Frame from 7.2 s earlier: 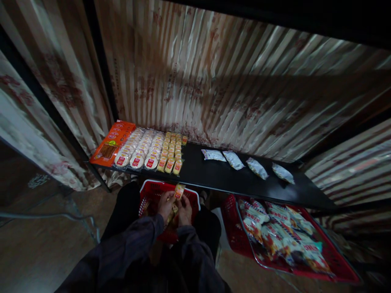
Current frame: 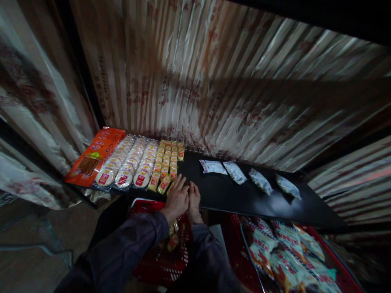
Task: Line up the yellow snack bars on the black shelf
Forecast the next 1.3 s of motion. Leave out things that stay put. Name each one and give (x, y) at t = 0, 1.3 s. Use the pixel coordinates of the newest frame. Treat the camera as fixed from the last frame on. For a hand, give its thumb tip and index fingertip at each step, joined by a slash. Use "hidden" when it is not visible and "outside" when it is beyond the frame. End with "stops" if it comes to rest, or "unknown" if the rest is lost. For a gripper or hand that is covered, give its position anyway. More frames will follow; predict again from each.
left hand: (185, 194)/(191, 186) (168, 199)/(170, 185)

